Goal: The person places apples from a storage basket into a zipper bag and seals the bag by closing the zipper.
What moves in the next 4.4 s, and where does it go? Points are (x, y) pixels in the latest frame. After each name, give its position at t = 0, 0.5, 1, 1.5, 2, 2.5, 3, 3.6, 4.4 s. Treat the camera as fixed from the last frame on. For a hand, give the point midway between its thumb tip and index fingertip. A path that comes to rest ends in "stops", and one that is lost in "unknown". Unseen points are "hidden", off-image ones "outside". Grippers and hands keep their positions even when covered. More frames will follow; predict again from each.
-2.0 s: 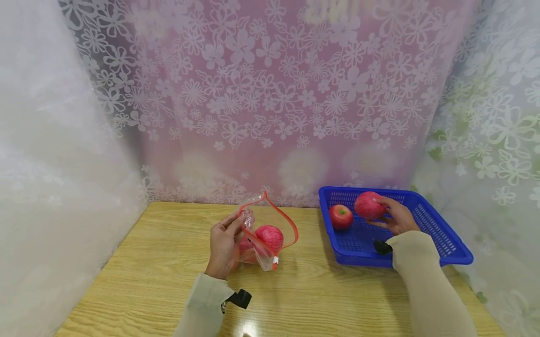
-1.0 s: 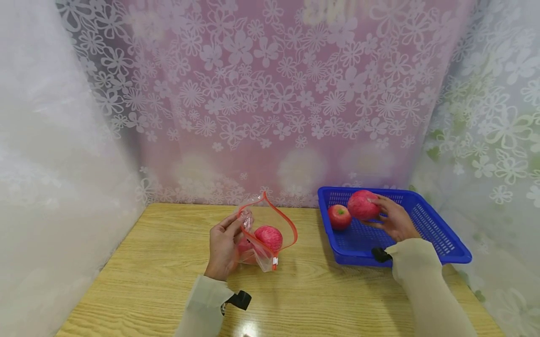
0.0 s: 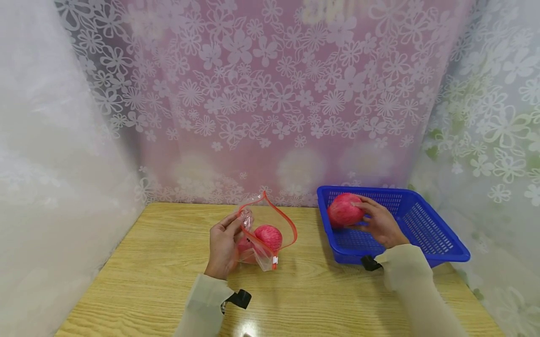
large pinkish-red apple: (345, 211) (334, 213) (321, 217) (307, 218) (293, 218) (281, 215) (271, 212) (264, 212) (261, 214)
right hand: (359, 199) (345, 202) (332, 205) (318, 206) (304, 206) (290, 202) (278, 201) (273, 200) (283, 200)

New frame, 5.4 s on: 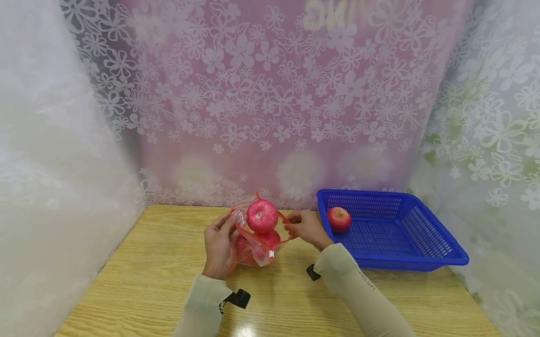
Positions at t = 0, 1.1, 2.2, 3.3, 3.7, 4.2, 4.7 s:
large pinkish-red apple: (262, 216) (252, 209) (244, 224) stops
left hand: (240, 211) (227, 206) (228, 205) (236, 208) stops
right hand: (289, 224) (291, 199) (291, 197) (300, 202) (302, 203) (313, 197) (334, 192)

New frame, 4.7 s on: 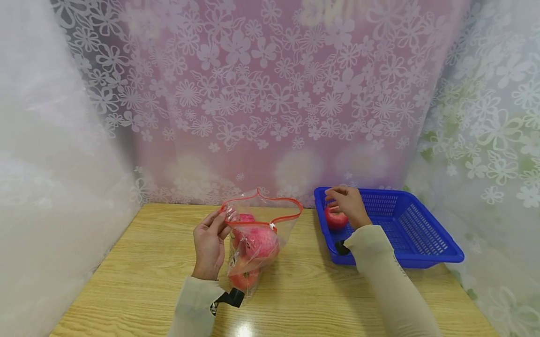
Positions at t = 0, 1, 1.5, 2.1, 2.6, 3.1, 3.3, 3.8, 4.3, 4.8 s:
right hand: (332, 191) (354, 191) (357, 195) (355, 199) (351, 204) (348, 209) (347, 210) (342, 211) stops

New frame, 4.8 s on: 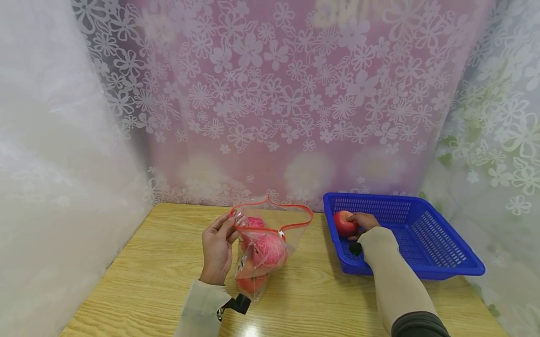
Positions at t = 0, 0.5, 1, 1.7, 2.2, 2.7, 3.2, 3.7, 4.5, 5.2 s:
red apple with yellowish top: (345, 223) (345, 220) (347, 218) (355, 214) (356, 207) (355, 203) (353, 199) (341, 195) (307, 198) (286, 209)
right hand: (353, 218) (355, 215) (359, 213) (367, 209) (367, 200) (368, 194) (364, 189) (352, 183) (316, 187) (292, 196)

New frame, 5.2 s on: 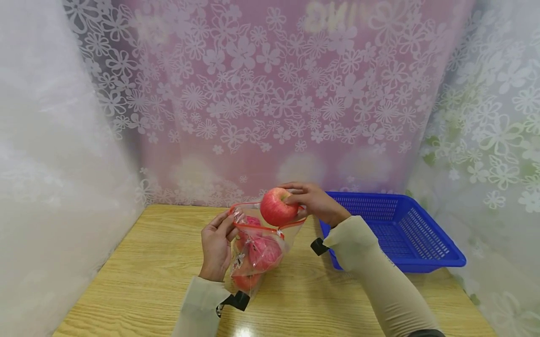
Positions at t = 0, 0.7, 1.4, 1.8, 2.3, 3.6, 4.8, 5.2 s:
red apple with yellowish top: (279, 207) (271, 214) (267, 217) (262, 222) stops
left hand: (239, 211) (240, 211) (239, 211) (236, 211) (236, 211) (237, 211) (234, 195) (253, 193)
right hand: (285, 194) (274, 201) (271, 207) (274, 204) (277, 203) (282, 241) (279, 244) (279, 245)

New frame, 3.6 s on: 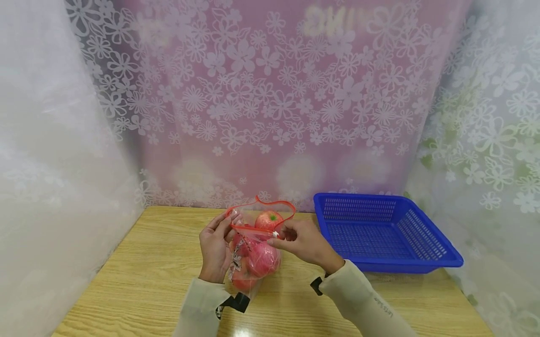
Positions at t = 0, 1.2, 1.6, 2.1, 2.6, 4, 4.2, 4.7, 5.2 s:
clear zipper bag with red seal: (256, 245) (254, 245) (254, 245) (254, 245) (255, 242) (260, 231) stops
left hand: (237, 212) (234, 196) (252, 194) (257, 198) (250, 193) (222, 195) (220, 199) (222, 200) (234, 187)
right hand: (281, 241) (278, 244) (279, 245) (282, 246) (293, 236) (309, 199) (309, 203) (309, 206) (309, 209)

